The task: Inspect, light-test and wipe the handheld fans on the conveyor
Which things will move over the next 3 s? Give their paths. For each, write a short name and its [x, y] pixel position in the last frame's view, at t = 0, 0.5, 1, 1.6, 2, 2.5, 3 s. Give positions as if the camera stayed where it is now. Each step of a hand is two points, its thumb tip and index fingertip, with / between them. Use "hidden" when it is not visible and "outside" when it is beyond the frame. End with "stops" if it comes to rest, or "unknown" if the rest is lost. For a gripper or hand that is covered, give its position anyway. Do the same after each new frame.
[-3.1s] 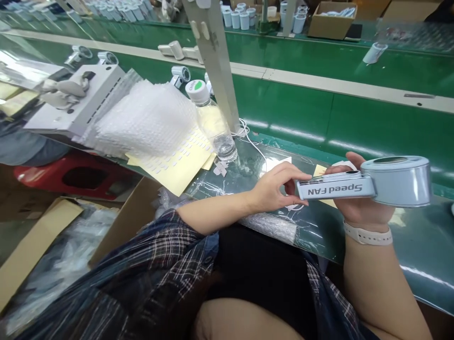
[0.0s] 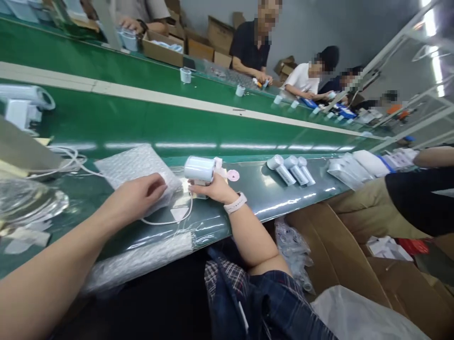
light blue handheld fan: [200, 171] [182, 173] [160, 175] [155, 189] [152, 195] [156, 199] [181, 202]
bubble wrap bag: [136, 172] [121, 183] [99, 178] [63, 170] stops
left hand: [165, 186]/[161, 192] [169, 186]/[171, 186] unknown

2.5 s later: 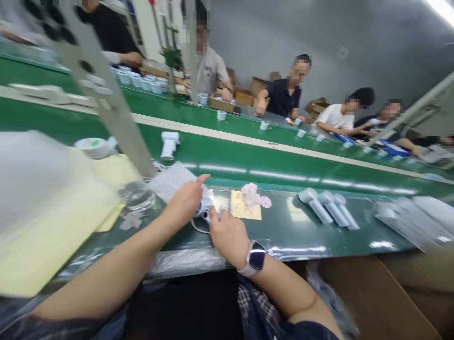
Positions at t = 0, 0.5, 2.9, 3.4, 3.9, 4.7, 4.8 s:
light blue handheld fan: [206, 210] [223, 217] hidden hidden hidden hidden hidden
light blue handheld fan: hidden [156, 143] [156, 143] [156, 143] [156, 143] [168, 143] [176, 142]
light blue handheld fan: [170, 144] [170, 144] [170, 144] [170, 144] [170, 144] [182, 145] [189, 145]
left hand: [201, 188]/[208, 176] [214, 205]/[227, 194] unknown
right hand: [215, 225]/[211, 208] [223, 221]/[223, 212] unknown

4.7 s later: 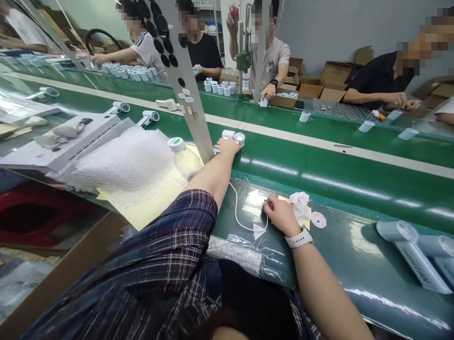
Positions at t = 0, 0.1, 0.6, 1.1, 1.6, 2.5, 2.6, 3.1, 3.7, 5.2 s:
light blue handheld fan: [227, 138] [233, 137] [225, 144] [192, 173] [191, 180] [178, 178] [185, 178] [204, 174] [240, 200] [229, 178]
light blue handheld fan: [238, 140] [244, 141] [244, 150] [246, 172] [242, 171] [237, 170] [238, 171] [241, 170] [266, 207] [277, 190]
white wiping cloth: [300, 206] [300, 206] [300, 206] [300, 206] [300, 206] [300, 206] [300, 206] [296, 202] [288, 208] [305, 211]
white charging cable: [240, 222] [240, 222] [240, 219] [236, 227] [233, 230] [236, 227] [235, 230] [242, 227] stops
right hand: [264, 205]/[266, 208] [264, 205]/[266, 209] [263, 199]/[266, 199] [250, 210]/[253, 216] [245, 211]/[248, 220] [254, 208]/[256, 220] [256, 207]/[256, 220] [282, 205]/[286, 201] [288, 200]/[289, 184] [272, 209]/[280, 197]

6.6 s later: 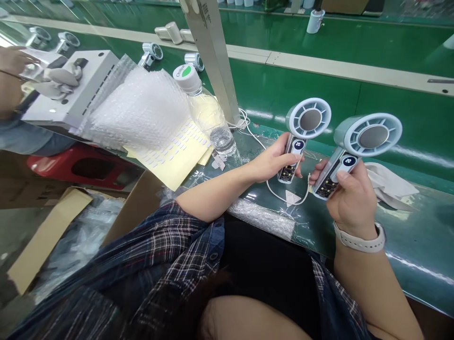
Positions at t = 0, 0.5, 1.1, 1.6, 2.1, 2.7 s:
light blue handheld fan: [301, 137] [303, 137] [298, 140] [310, 144] [300, 148] [305, 148]
light blue handheld fan: [355, 151] [353, 153] [354, 154] [351, 157] [355, 166] [357, 161]
left hand: [309, 158]/[299, 147] [309, 159]/[301, 146] [311, 158]/[293, 140] [300, 145]/[298, 144] [311, 158]/[304, 156] [302, 148]/[310, 150]
right hand: [332, 170]/[335, 162] [332, 169]/[335, 161] [349, 161]/[337, 162] [353, 159]/[332, 158] [361, 166]/[332, 164] [365, 168]/[353, 161]

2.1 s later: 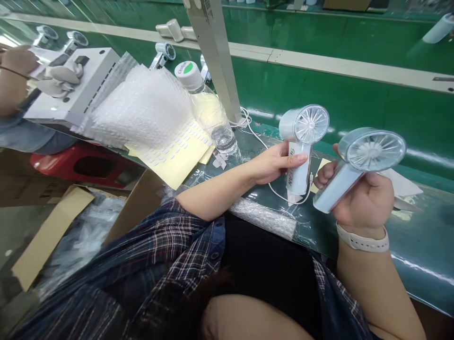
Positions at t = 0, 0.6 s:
left hand: [314, 156]/[306, 155] [304, 147]/[312, 148]
right hand: [364, 165]/[335, 163] [369, 167]/[356, 159]

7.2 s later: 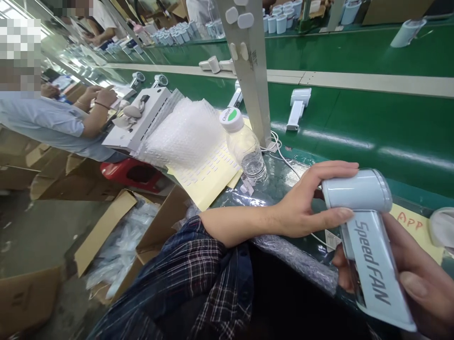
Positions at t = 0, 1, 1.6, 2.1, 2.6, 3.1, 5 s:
light blue handheld fan: [365, 236] [382, 198] [355, 200] [358, 201] [365, 210] [345, 202] hidden
left hand: [356, 230]/[355, 177] [322, 181]/[327, 141] [313, 162]/[313, 140] [331, 171]/[329, 151] [352, 217]/[361, 161] [320, 163]/[318, 140] unknown
right hand: [398, 258]/[352, 207] [360, 225]/[374, 197] [359, 222]/[361, 199] [365, 220]/[359, 202] [384, 235]/[366, 208] [362, 221]/[358, 200] unknown

